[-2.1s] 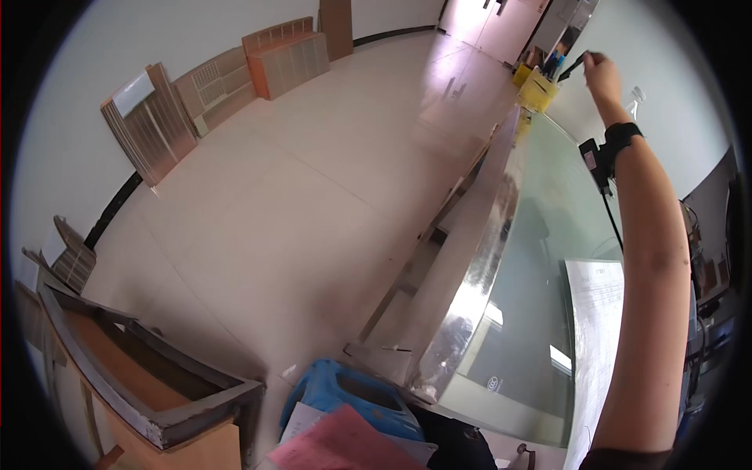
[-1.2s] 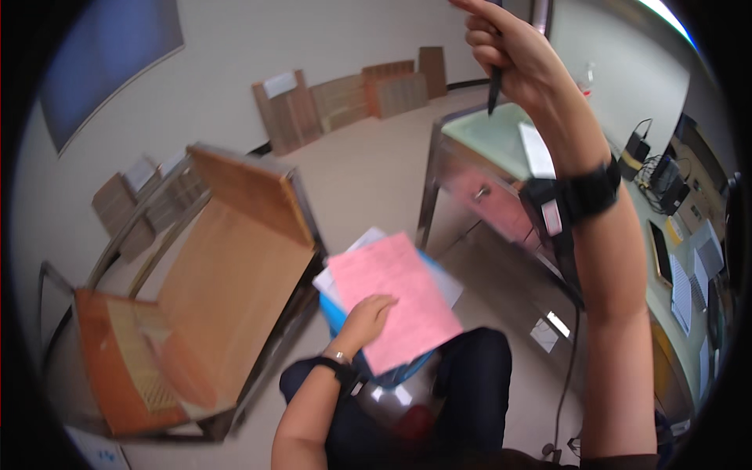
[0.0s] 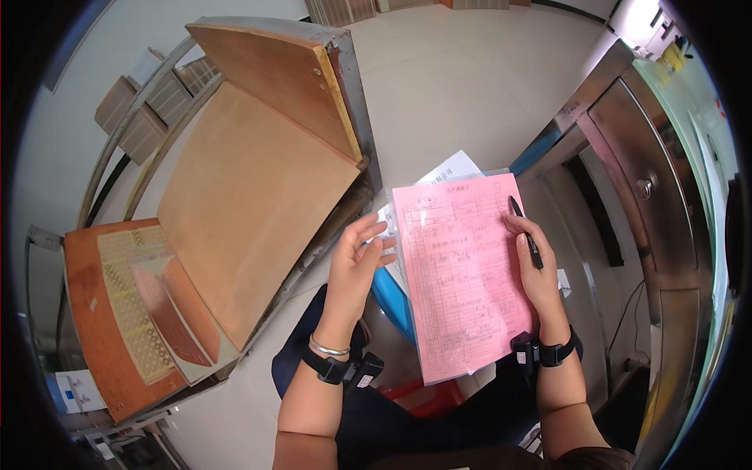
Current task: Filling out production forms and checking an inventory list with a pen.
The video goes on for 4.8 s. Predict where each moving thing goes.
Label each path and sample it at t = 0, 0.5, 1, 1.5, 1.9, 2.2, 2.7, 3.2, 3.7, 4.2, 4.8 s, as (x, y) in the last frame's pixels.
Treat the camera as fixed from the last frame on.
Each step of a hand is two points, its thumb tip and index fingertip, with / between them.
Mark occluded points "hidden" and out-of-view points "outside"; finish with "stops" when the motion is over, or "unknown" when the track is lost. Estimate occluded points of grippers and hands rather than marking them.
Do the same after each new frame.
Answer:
black pen: (526, 233) (550, 249) (541, 248) (598, 249) (615, 253) (614, 246) (613, 235) (500, 267) (510, 264) (513, 263) (513, 257)
pink form in clear plastic sleeve: (464, 274) (447, 261) (437, 256) (405, 232) (401, 244) (404, 264) (400, 262) (401, 259) (398, 257) (395, 255) (393, 251)
white inventory list sheets: (444, 174) (523, 271) (518, 270) (518, 224) (575, 240) (499, 255) (491, 256) (487, 249) (482, 241) stops
left hand: (379, 239)/(377, 216) (385, 252)/(390, 253) (374, 250)/(380, 250) (338, 242)/(342, 242) (339, 252)/(342, 251) (358, 261)/(351, 244) (458, 327)/(473, 310) (461, 328)/(471, 317) (458, 326)/(471, 316) (458, 324)/(470, 315) (457, 318)/(466, 306)
right hand: (521, 234)/(512, 220) (545, 237)/(546, 224) (525, 247)/(535, 237) (581, 232)/(580, 231) (599, 233)/(591, 232) (562, 240)/(562, 239) (643, 244)/(621, 216) (492, 258)/(482, 261) (481, 262)/(485, 259) (477, 260)/(485, 261) (471, 261)/(479, 259)

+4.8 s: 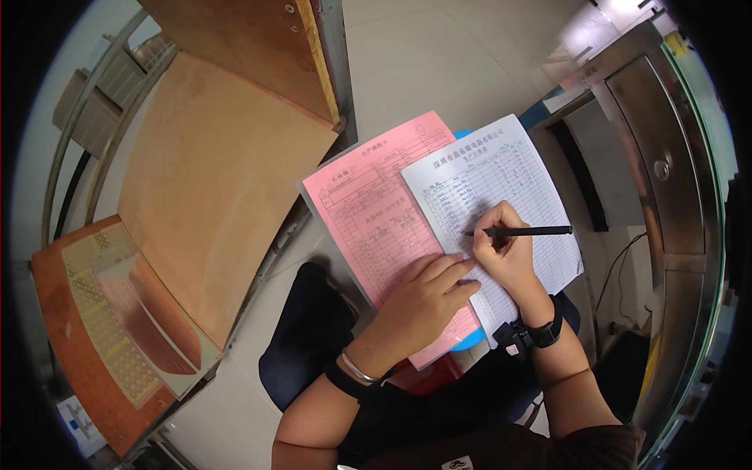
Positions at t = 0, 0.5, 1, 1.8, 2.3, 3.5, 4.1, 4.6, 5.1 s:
black pen: (521, 231) (515, 232) (515, 231) (517, 231) (520, 231) (535, 220) stops
right hand: (474, 236)/(483, 233) (471, 236)/(481, 236) (473, 234)/(483, 235) (473, 235)/(484, 235) (475, 235)/(486, 235) (492, 218)/(504, 220) stops

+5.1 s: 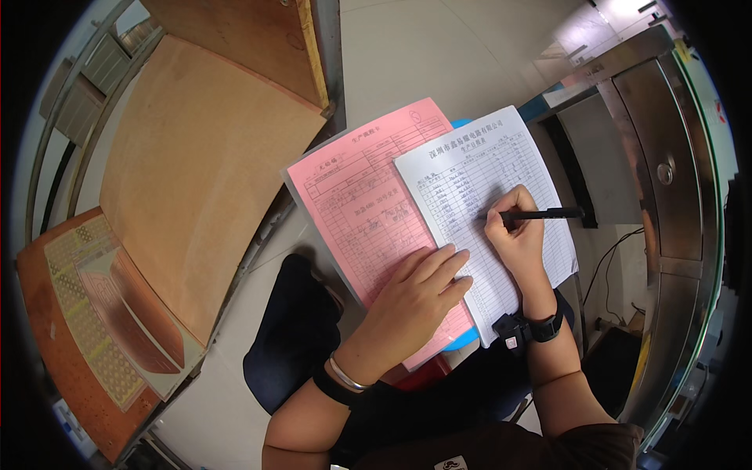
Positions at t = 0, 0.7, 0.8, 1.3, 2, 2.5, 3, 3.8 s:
black pen: (532, 214) (532, 215) (533, 213) (534, 213) (537, 211) (579, 196) (562, 210) (551, 208)
pink form in clear plastic sleeve: (375, 221) (375, 223) (376, 221) (376, 221) (375, 223) (375, 226) (361, 239) (362, 238)
white inventory list sheets: (483, 216) (482, 218) (483, 217) (485, 216) (485, 217) (486, 219) (468, 234) (465, 234)
left hand: (454, 297)/(465, 281) (455, 297)/(466, 280) (455, 297)/(465, 280) (453, 298)/(466, 281) (456, 298)/(467, 279) (465, 301)/(485, 274) (456, 299)/(469, 286) (455, 301)/(469, 287)
right hand: (486, 214)/(500, 218) (490, 210)/(502, 215) (489, 211)/(502, 215) (490, 211)/(504, 217) (496, 207)/(507, 214) (557, 179)/(558, 178) (525, 203)/(533, 205) (512, 210)/(520, 213)

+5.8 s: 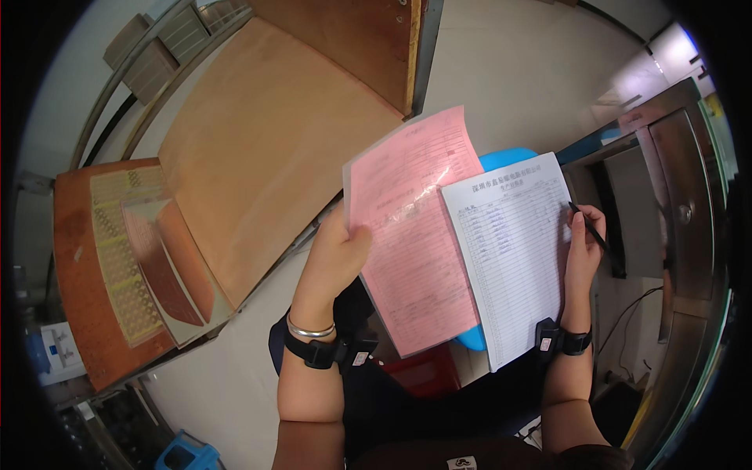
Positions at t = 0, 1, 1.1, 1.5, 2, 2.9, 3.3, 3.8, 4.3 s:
pink form in clear plastic sleeve: (415, 233) (330, 163) (362, 177) (437, 215) stops
white inventory list sheets: (515, 253) (522, 260) (542, 212) (536, 254) (542, 254) stops
left hand: (365, 227)/(375, 201) (224, 191)/(216, 166) (246, 185)/(241, 159) (370, 191)/(373, 171) (365, 196)/(366, 171) (358, 202)/(362, 185) (361, 197)/(364, 178) stops
right hand: (579, 216)/(579, 211) (577, 211)/(577, 203) (579, 211)/(578, 202) (574, 214)/(572, 205) (575, 220)/(573, 215) (562, 230)/(568, 234) (561, 228)/(567, 233) stops

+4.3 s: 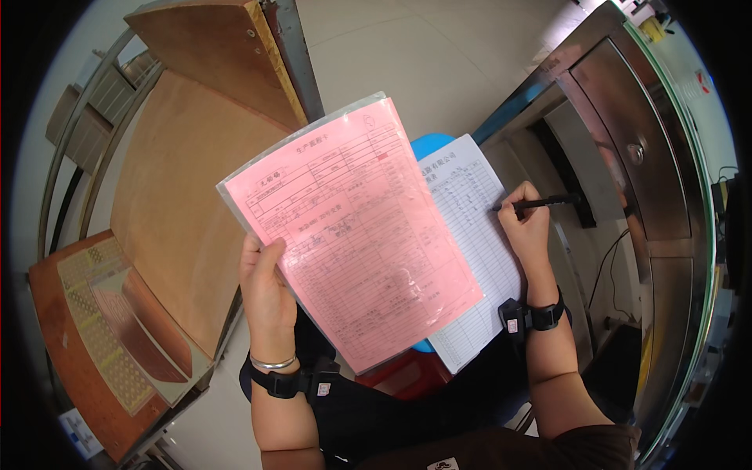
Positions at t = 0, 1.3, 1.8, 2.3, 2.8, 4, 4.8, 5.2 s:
black pen: (536, 203) (525, 234) (520, 233) (525, 234) (548, 240) (481, 225) (469, 232) (473, 230)
pink form in clear plastic sleeve: (357, 234) (419, 205) (419, 201) (417, 199) (421, 203) (441, 207) (455, 203) (455, 203)
left hand: (275, 238)/(276, 218) (325, 220)/(295, 184) (447, 299)/(458, 266) (455, 307)/(457, 251) (443, 284)/(446, 240) (436, 309)/(451, 282) (388, 303)/(389, 280) (388, 304)/(389, 281)
right hand: (504, 204)/(511, 208) (500, 206)/(506, 186) (505, 202)/(512, 187) (500, 212)/(507, 185) (513, 197)/(501, 171) (448, 226)/(454, 224) (433, 235)/(443, 235) (436, 231)/(447, 231)

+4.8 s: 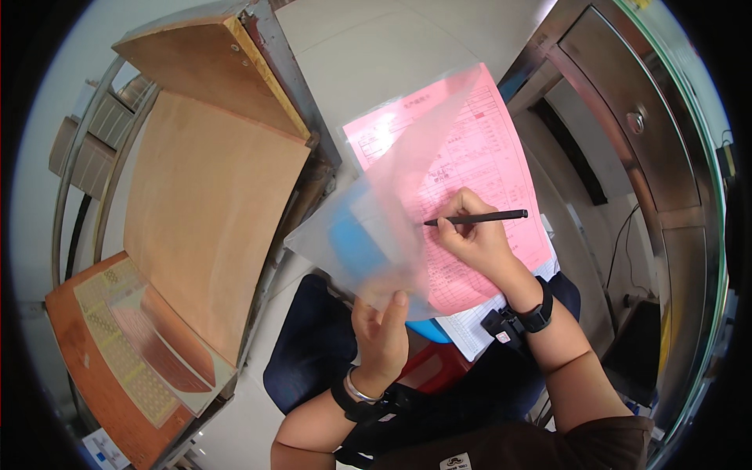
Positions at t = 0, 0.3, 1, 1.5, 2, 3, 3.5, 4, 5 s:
black pen: (476, 219) (480, 216) (488, 214) (490, 211) (492, 208) (557, 198) (539, 204) stops
pink form in clear plastic sleeve: (458, 190) (459, 190) (457, 190) (452, 191) (454, 192) (447, 204) (439, 206) stops
right hand: (440, 224)/(450, 224) (443, 220)/(454, 219) (449, 217)/(462, 218) (452, 214)/(465, 216) (455, 209)/(469, 214) (538, 176)/(530, 167) (518, 195)/(515, 176) (517, 197)/(515, 176) (512, 200)/(511, 176)

